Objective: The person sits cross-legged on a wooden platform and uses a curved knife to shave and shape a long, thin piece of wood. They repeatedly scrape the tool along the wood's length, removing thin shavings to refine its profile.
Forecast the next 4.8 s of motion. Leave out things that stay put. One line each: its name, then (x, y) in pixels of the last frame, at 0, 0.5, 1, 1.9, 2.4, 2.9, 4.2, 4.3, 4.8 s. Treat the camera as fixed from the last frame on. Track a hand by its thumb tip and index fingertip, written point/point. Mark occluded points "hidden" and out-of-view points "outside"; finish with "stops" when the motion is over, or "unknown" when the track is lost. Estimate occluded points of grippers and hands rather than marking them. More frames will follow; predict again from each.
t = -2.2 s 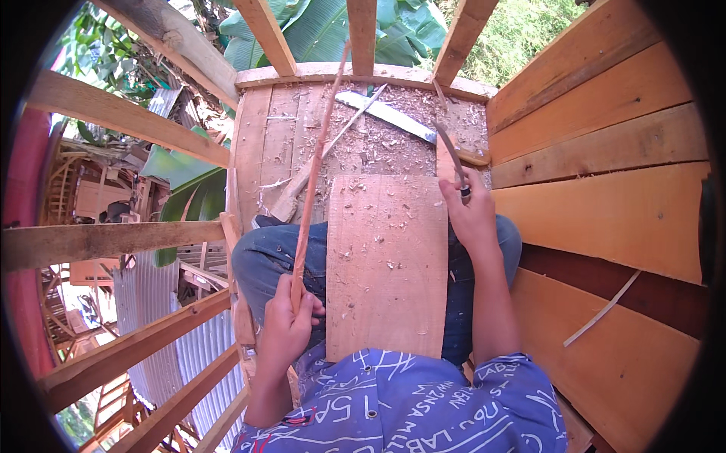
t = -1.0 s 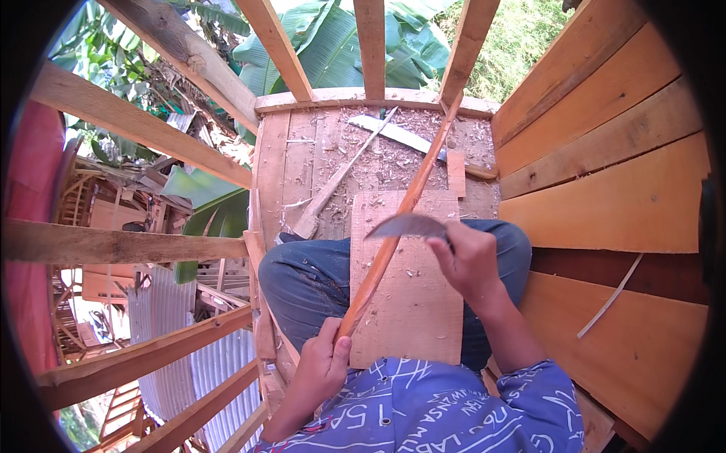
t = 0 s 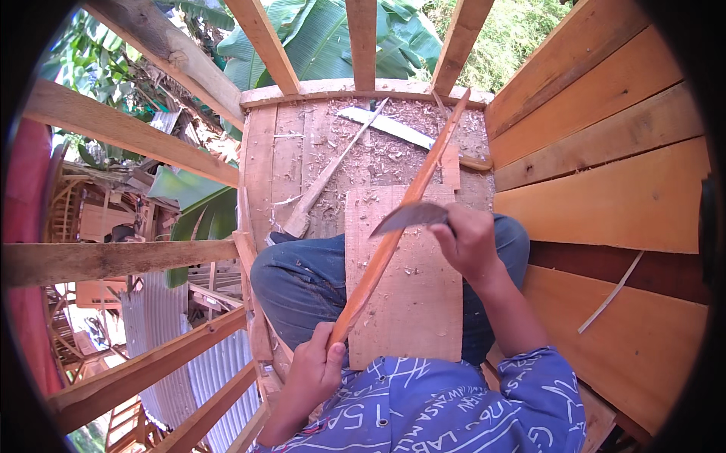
long tapered orange wooden stick: (405, 208) (404, 217) (398, 221) (403, 227) (386, 233) (384, 233) (345, 233) stops
curved knife with dark blade: (425, 214) (443, 179) (441, 189) (449, 183) (448, 185) (455, 178) (398, 183) (399, 189) (390, 168)
left hand: (342, 342)/(337, 334) (340, 339)/(335, 331) (332, 341)/(330, 335) (335, 341)/(333, 334) (327, 348)/(328, 349) (325, 350)/(318, 340) (317, 336)/(312, 329) (317, 336)/(312, 330) (322, 334)/(314, 328)
right hand: (435, 210)/(452, 219) (437, 203)/(458, 213) (434, 212)/(456, 218) (440, 201)/(459, 211) (450, 196)/(470, 208) (449, 203)/(467, 218) (398, 197)/(432, 207) (395, 206)/(428, 216) (394, 179)/(430, 186)

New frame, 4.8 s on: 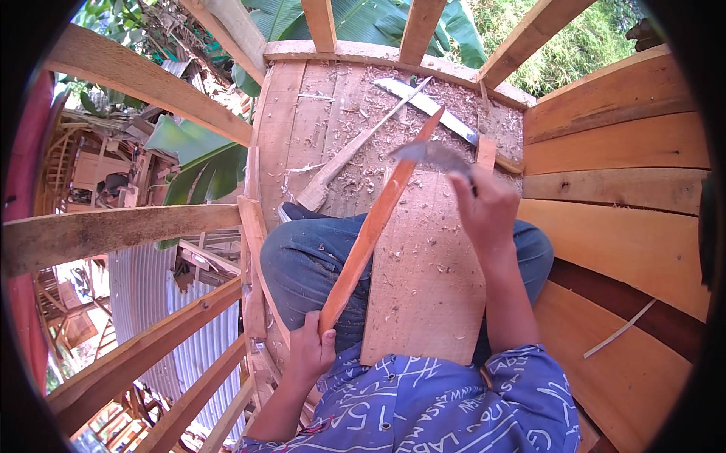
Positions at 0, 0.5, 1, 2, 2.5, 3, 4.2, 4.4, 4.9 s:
long tapered orange wooden stick: (378, 219) (377, 220) (378, 225) (364, 225) (368, 225) (381, 227) (375, 224) stops
curved knife with dark blade: (445, 159) (407, 207) (423, 187) (438, 205) (396, 203) (398, 221) (505, 89) (465, 139) (504, 85)
right hand: (449, 172)/(483, 187) (413, 217)/(446, 222) (426, 201)/(461, 201) (440, 221)/(460, 235) (401, 217)/(437, 222) (409, 225)/(444, 228) (502, 108)/(503, 140) (468, 154)/(488, 176) (500, 98)/(511, 133)

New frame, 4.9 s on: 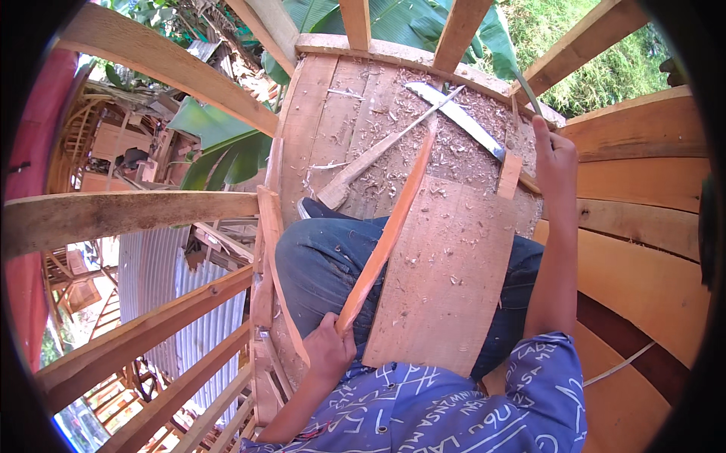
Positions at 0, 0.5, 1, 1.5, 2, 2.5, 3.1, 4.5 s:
long tapered orange wooden stick: (391, 229) (410, 246) (391, 245) (489, 253) (521, 266) (513, 275) (508, 284) (498, 260)
curved knife with dark blade: (534, 104) (472, 227) (449, 259) (501, 275) (527, 294) (525, 266) (532, 256) (481, 307)
left hand: (351, 326)/(335, 318) (361, 331)/(340, 317) (358, 330)/(339, 320) (423, 348)/(407, 319) (436, 373)/(429, 370) (436, 390)/(428, 380) (426, 395)/(420, 383) (442, 375)/(441, 360)
right hand: (530, 118)/(536, 154) (470, 238)/(478, 266) (447, 272)/(459, 285) (445, 307)/(444, 287) (486, 308)/(481, 313) (529, 272)/(528, 277) (531, 254)/(534, 268) (470, 323)/(502, 311)

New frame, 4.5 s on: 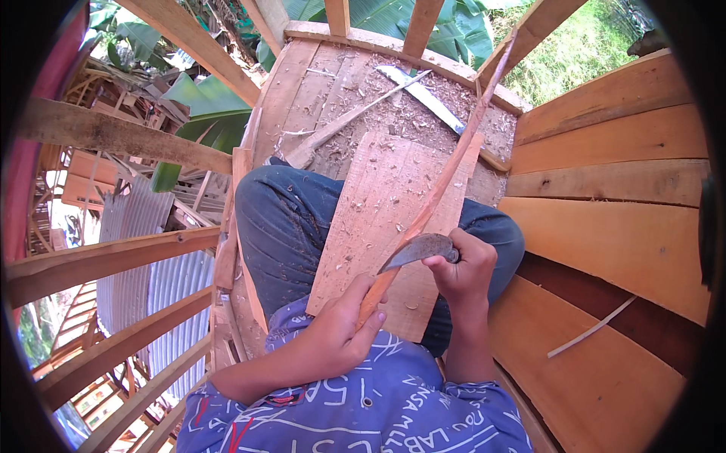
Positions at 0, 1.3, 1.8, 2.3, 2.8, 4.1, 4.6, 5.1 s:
long tapered orange wooden stick: (439, 190) (408, 161) (434, 171) (354, 166) (428, 168) (451, 136) (443, 154) (438, 159)
curved knife with dark blade: (428, 247) (430, 250) (432, 252) (517, 205) (464, 195) (475, 195) (464, 181) (435, 201)
left hand: (383, 312)/(383, 296) (384, 282)/(376, 258) (394, 309)/(379, 288) (350, 294)/(347, 277) (392, 288)/(386, 259) (392, 260)/(385, 270) (359, 287)/(346, 275) (352, 291)/(339, 275)
right hand: (413, 256)/(453, 259) (423, 249)/(434, 263) (444, 238)/(456, 249) (498, 202)/(505, 230) (419, 220)/(421, 210) (465, 212)/(438, 213) (456, 191)/(484, 211) (423, 216)/(461, 233)

